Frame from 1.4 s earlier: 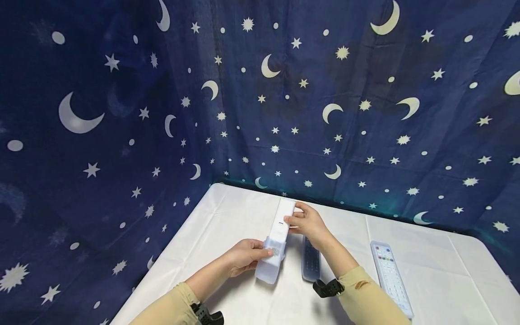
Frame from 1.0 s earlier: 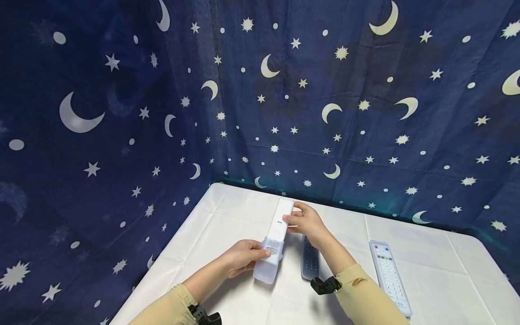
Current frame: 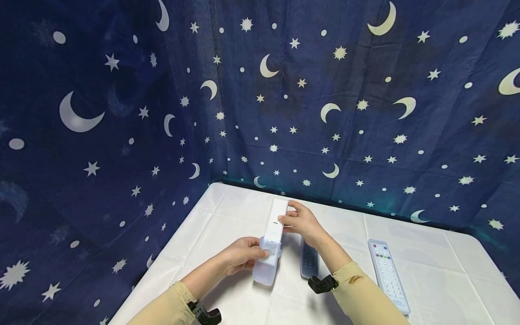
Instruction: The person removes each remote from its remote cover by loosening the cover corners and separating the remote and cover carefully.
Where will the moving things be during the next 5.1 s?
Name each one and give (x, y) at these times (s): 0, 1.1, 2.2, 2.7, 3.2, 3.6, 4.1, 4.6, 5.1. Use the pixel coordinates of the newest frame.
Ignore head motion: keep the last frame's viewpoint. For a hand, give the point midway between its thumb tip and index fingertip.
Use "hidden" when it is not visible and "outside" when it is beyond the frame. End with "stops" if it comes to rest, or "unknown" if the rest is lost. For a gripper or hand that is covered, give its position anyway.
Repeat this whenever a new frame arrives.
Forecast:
white remote control: (275, 228) (275, 230) (273, 229) (279, 222) (303, 207) (294, 213) (283, 217) (273, 231) (272, 239)
long translucent remote cover: (266, 262) (267, 266) (263, 266) (262, 262) (250, 261) (244, 254) (237, 242) (235, 233) (237, 232)
left hand: (271, 253) (271, 255) (267, 256) (266, 254) (254, 256) (248, 248) (238, 238) (236, 229) (239, 224)
right hand: (282, 212) (285, 213) (283, 212) (290, 207) (316, 195) (307, 199) (287, 215) (277, 229) (270, 250)

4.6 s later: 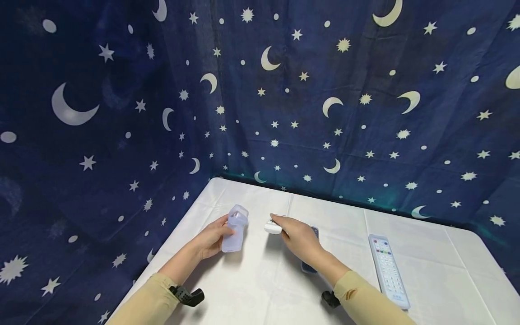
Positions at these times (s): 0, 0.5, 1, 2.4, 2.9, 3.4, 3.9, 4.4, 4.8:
white remote control: (273, 227) (274, 234) (276, 238) (279, 241) (296, 246) stops
long translucent remote cover: (235, 229) (239, 227) (245, 228) (248, 232) (250, 233) (254, 236) (259, 228) (254, 231) (254, 232)
left hand: (236, 225) (238, 220) (245, 224) (239, 228) (247, 232) (246, 232) (249, 233) (242, 242) (243, 247)
right hand: (277, 225) (270, 246) (272, 255) (276, 249) (286, 248) (319, 244) (322, 246) (326, 248) (330, 252)

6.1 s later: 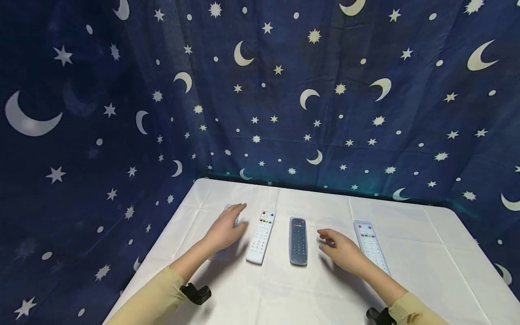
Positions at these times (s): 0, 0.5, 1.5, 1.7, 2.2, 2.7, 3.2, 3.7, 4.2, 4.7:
black remote control: (298, 241) (298, 241) (298, 241) (301, 243) (301, 242) (301, 239) (301, 233) (305, 227) stops
short translucent remote cover: (298, 246) (298, 246) (298, 246) (301, 248) (301, 247) (301, 245) (301, 239) (306, 233) stops
left hand: (247, 215) (290, 223) (290, 231) (291, 234) (294, 238) (296, 232) (297, 227) (300, 223) (300, 228) (294, 227)
right hand: (321, 241) (321, 231) (312, 238) (310, 240) (308, 241) (308, 238) (311, 231) (312, 227) (312, 231) (312, 233)

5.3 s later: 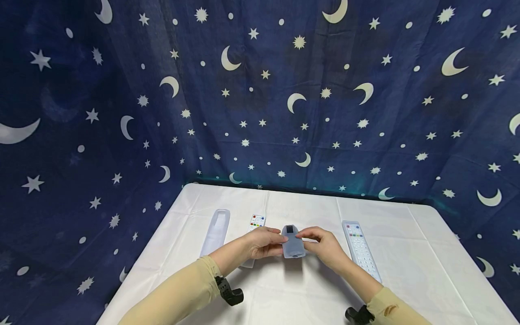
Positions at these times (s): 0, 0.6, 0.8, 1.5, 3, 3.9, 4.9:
left hand: (288, 240) (288, 235) (290, 234) (291, 227) (295, 219) (294, 216) (294, 214)
right hand: (301, 240) (303, 226) (302, 227) (302, 227) (301, 220) (302, 218) (305, 215)

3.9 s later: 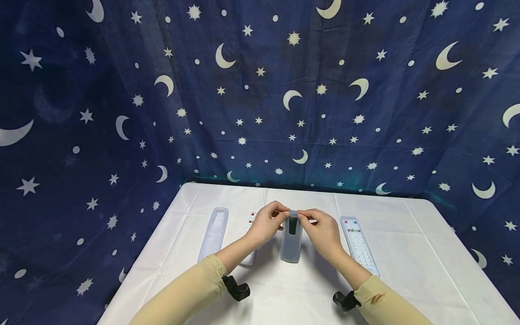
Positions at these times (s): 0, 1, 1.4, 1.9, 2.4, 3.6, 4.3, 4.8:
left hand: (291, 213) (292, 211) (292, 213) (293, 213) (291, 216) (290, 226) (291, 230) (290, 231)
right hand: (300, 215) (302, 212) (303, 213) (303, 216) (302, 219) (304, 228) (303, 234) (306, 234)

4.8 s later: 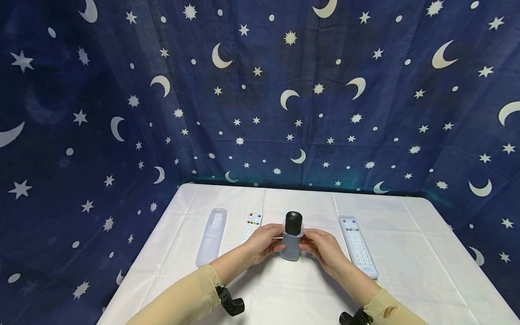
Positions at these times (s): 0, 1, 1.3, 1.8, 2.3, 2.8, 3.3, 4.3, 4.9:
black remote control: (292, 234) (292, 233) (292, 234) (293, 234) (293, 234) (293, 234) (293, 228) (295, 222) (296, 223)
left hand: (289, 231) (288, 239) (288, 240) (288, 240) (288, 238) (287, 238) (287, 235) (286, 248) (287, 252)
right hand: (304, 234) (303, 244) (303, 245) (303, 245) (308, 237) (298, 222) (299, 217) (302, 208) (304, 207)

